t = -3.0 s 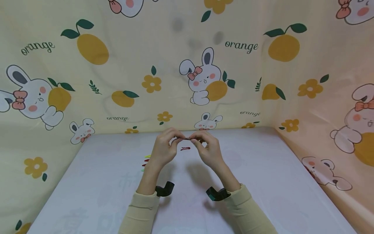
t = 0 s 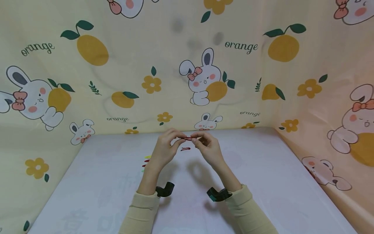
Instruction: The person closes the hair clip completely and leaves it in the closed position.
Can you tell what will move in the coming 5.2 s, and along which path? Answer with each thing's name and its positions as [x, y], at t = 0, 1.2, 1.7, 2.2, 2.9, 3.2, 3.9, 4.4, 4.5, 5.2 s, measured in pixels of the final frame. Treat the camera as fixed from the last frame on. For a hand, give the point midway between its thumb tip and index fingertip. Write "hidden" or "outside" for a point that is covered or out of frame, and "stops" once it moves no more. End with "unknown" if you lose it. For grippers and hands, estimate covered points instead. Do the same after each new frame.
red snap hair clip: [188, 138] [181, 148] [170, 154] [159, 160] [148, 170] [146, 175] stops
left hand: [189, 139] [182, 148] [172, 155] [161, 161] [149, 171] [146, 175] stops
right hand: [195, 138] [186, 148] [177, 155] [167, 161] [156, 171] [154, 176] stops

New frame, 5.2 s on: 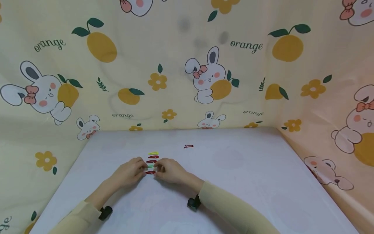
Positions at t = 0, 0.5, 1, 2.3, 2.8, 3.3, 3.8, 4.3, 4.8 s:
red snap hair clip: [189, 146] [189, 146] [189, 146] [189, 146] [189, 146] [187, 146] [188, 146] [188, 141] [187, 136]
left hand: [149, 171] [153, 164] [164, 155] [185, 142] [186, 144] [187, 146] [188, 146] [188, 143] [187, 138]
right hand: [158, 171] [162, 163] [172, 155] [195, 144] [195, 146] [195, 146] [195, 146] [195, 142] [194, 137]

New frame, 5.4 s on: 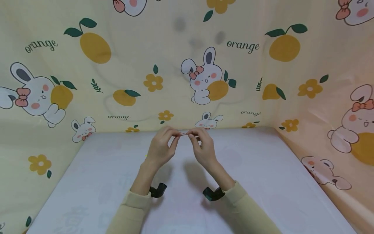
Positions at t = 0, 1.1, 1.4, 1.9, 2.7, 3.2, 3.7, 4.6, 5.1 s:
red snap hair clip: [183, 134] [187, 137] [188, 138] [186, 139] [184, 142] [185, 143] [186, 141] stops
right hand: [191, 134] [195, 138] [195, 138] [193, 140] [192, 143] [192, 143] [193, 141] [193, 143] [195, 140]

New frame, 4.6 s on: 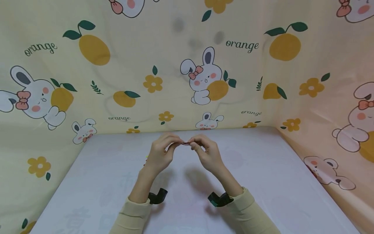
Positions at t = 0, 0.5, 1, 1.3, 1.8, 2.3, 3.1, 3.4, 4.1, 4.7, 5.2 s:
red snap hair clip: [186, 144] [187, 142] [186, 141] [186, 141] [182, 144] [175, 152] [162, 162] [158, 167] [150, 177] [148, 184] [147, 184]
left hand: [185, 143] [187, 142] [186, 141] [185, 142] [181, 145] [174, 152] [162, 163] [157, 167] [149, 177] [148, 184] [147, 184]
right hand: [193, 144] [195, 141] [194, 140] [192, 142] [188, 145] [181, 153] [168, 163] [164, 168] [157, 177] [154, 184] [154, 185]

